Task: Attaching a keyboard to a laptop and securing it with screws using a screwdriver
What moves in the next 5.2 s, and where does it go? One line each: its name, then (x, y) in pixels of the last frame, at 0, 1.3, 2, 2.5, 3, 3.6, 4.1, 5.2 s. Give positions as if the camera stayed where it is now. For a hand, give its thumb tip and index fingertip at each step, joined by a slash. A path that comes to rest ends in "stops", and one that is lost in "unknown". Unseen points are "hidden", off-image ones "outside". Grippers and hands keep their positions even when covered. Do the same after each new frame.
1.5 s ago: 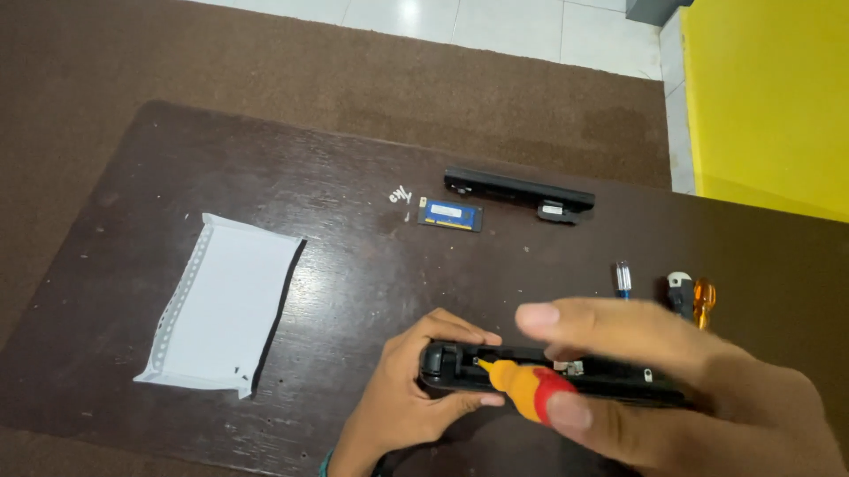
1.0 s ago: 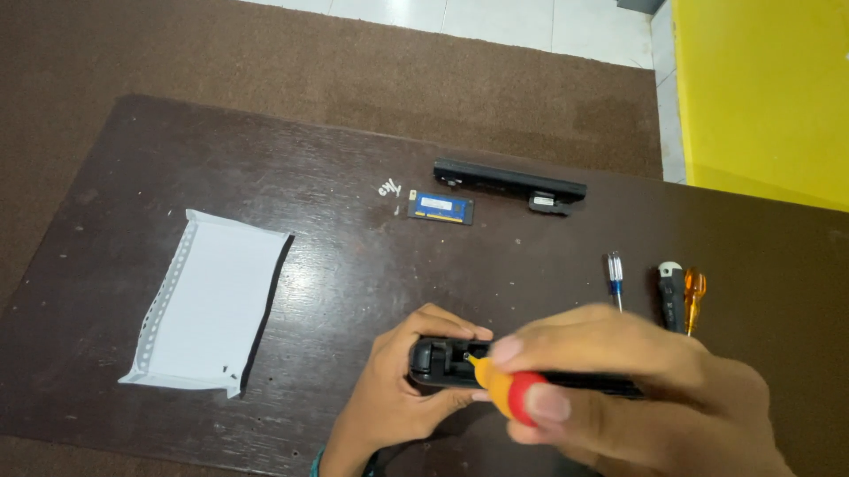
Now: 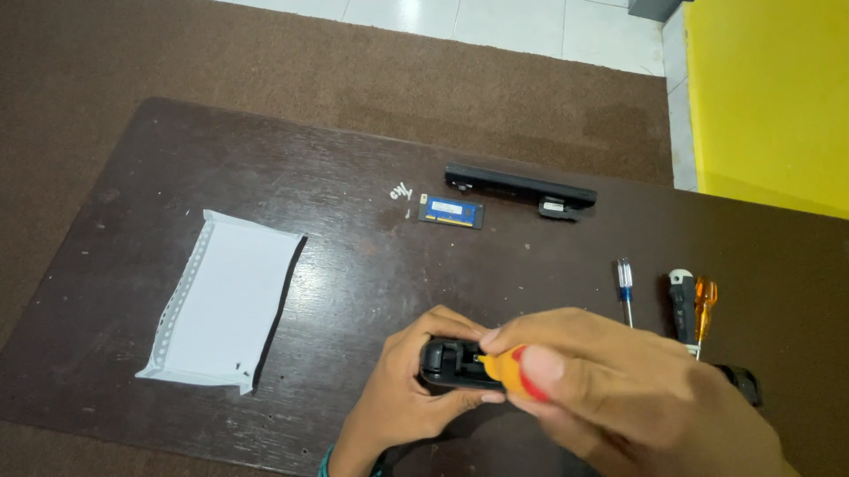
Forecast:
black laptop: (557, 375) (566, 407) (565, 404) (545, 382) (547, 352) (544, 349) (538, 355) (552, 379)
yellow screwdriver with red cap: (513, 370) (660, 368) (646, 373) (592, 356) (583, 322) (578, 319) (576, 324) (571, 340)
left hand: (503, 394)/(484, 342) (474, 403)/(476, 388) (472, 404)/(474, 387) (497, 389)/(467, 333) (201, 363)/(211, 349) (214, 368)/(225, 368) (251, 368)/(252, 365) (497, 340)/(505, 337)
right hand: (542, 373)/(498, 365) (686, 368)/(645, 323) (658, 376)/(627, 327) (567, 424)/(563, 339) (567, 374)/(561, 307) (561, 372)/(558, 314) (559, 378)/(555, 313) (552, 396)/(544, 330)

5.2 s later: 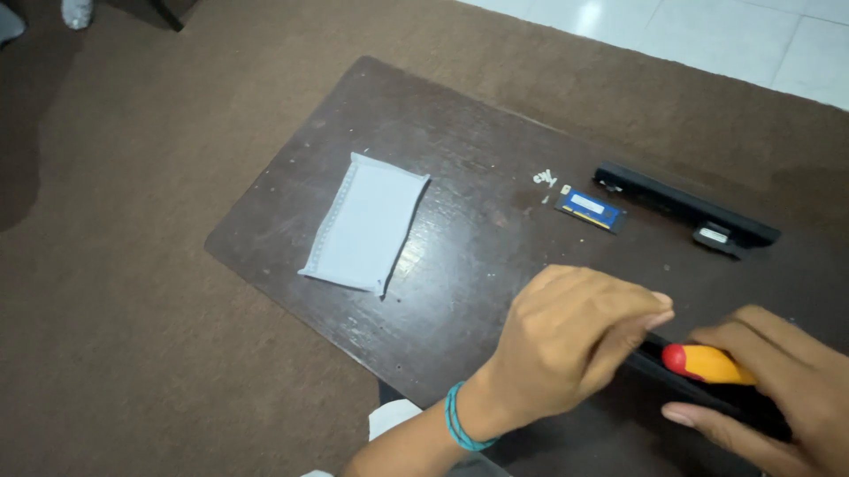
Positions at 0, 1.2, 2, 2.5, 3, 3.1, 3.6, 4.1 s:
black laptop: (677, 397) (723, 402) (730, 409) (690, 425) (678, 449) (665, 454) (644, 458) (646, 455)
yellow screwdriver with red cap: (714, 366) outside outside outside outside outside (801, 329) (733, 334)
small black screw: hidden (662, 329) (695, 343) hidden hidden hidden hidden hidden
left hand: (650, 311)/(660, 312) (657, 318)/(659, 322) (699, 391)/(661, 290) (645, 423)/(632, 291) (629, 457)/(601, 355) (592, 435)/(594, 398) (533, 444)/(566, 430) (548, 457)/(583, 439)
right hand: (670, 413)/(682, 346) outside outside outside outside outside (800, 329)/(792, 305) (738, 327)/(734, 314)

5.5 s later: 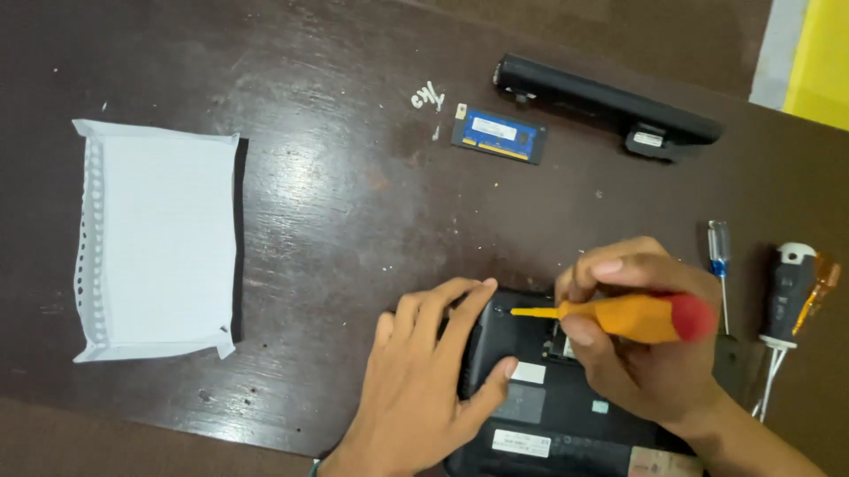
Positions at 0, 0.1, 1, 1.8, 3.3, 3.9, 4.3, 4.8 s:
yellow screwdriver with red cap: (621, 315) (612, 316) (534, 340) (557, 348) (585, 383) (571, 384) (579, 363) (575, 353)
left hand: (511, 360)/(492, 284) (510, 359)/(491, 283) (471, 348)/(504, 300) (518, 312)/(543, 337) (563, 396)/(620, 351) (549, 392)/(571, 370) (550, 382)/(574, 346) (537, 328)/(597, 352)
right hand: (577, 320)/(602, 277) (565, 318)/(592, 277) (565, 365)/(523, 308) (609, 389)/(588, 374) (563, 437)/(600, 392) (525, 452)/(584, 373) (535, 418)/(586, 338) (565, 431)/(568, 329)

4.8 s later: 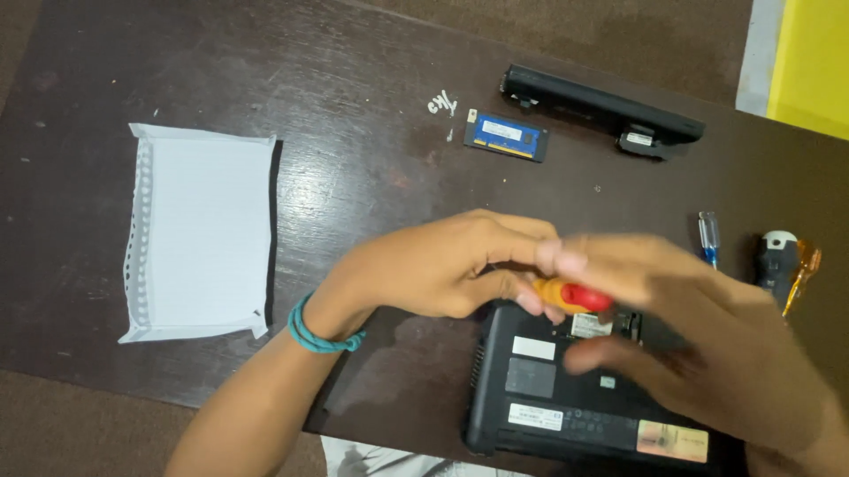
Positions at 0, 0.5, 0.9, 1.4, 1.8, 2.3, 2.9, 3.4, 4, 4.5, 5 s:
yellow screwdriver with red cap: (566, 294) (558, 295) (576, 299) (564, 286) (608, 271) (805, 322) outside (815, 336) (813, 354) (811, 346) (824, 332)
small black screw: (257, 313) (257, 313) (257, 313) (257, 313) (251, 301) hidden hidden (637, 245) (639, 260) (646, 266) (626, 260)
left hand: (535, 280)/(585, 293) (526, 274)/(537, 275) (535, 299)/(558, 299) (375, 307)/(435, 259) (216, 319)/(238, 316) (230, 304)/(236, 293) (636, 255)/(658, 248) (653, 267)/(657, 253) (653, 270)/(660, 259) (657, 271)/(664, 265) (656, 282)/(678, 252)
right hand: (561, 365)/(558, 264) (566, 364)/(551, 254) (556, 333)/(561, 320) (533, 302)/(574, 265) (571, 290)/(582, 250) (789, 345)/(797, 283) (848, 284)/outside (780, 340)/(821, 308) (763, 356)/(818, 320) (748, 354)/(828, 303) (784, 345)/(838, 296)

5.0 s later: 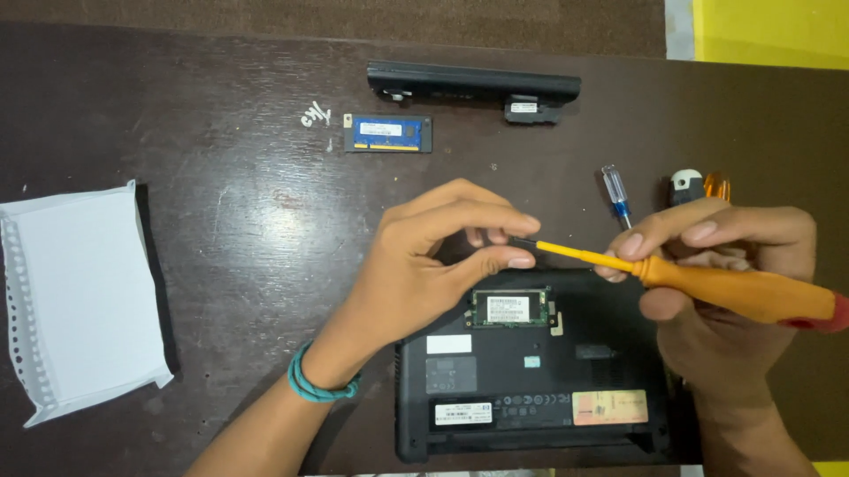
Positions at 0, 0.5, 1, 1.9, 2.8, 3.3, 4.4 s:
yellow screwdriver with red cap: (696, 281) (818, 273) (758, 273) (764, 230) (779, 242) (782, 230) (771, 258)
small black screw: (513, 241) (670, 281) hidden hidden hidden hidden hidden
left hand: (527, 261)/(534, 226) (567, 308)/(582, 265) (577, 312)/(596, 279) (484, 281)/(564, 253) (701, 271)/(729, 250) (746, 266)/(753, 237) (734, 271)/(731, 252)
right hand: (657, 303)/(707, 239) (729, 284)/(764, 248) (696, 281)/(715, 272) (766, 239)/(752, 202) (837, 259)/outside (818, 281)/(792, 248) (721, 295)/(796, 221)

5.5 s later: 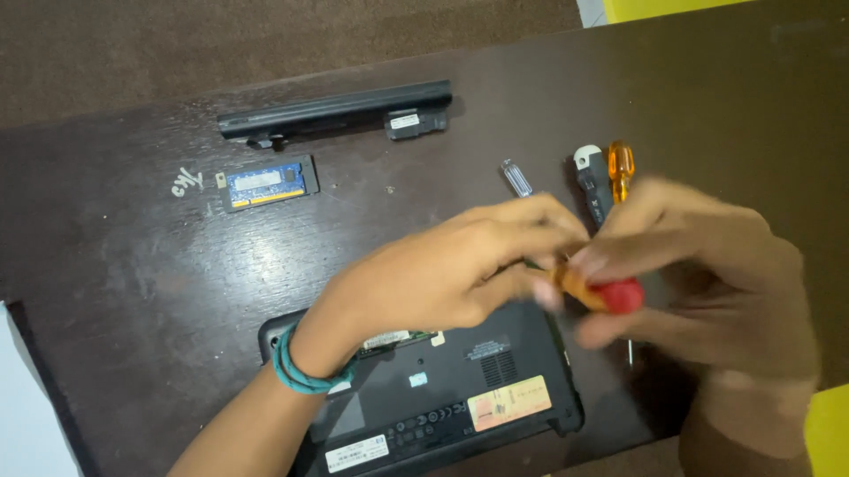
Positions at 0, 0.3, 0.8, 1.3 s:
yellow screwdriver with red cap: (593, 289) (592, 272) (605, 282) (642, 234)
left hand: (541, 278)/(555, 285) (549, 255)/(560, 271) (556, 276)/(553, 288) (495, 241)/(544, 173)
right hand: (572, 323)/(593, 270) (604, 337)/(593, 235) (584, 325)/(588, 239) (611, 233)/(658, 199)

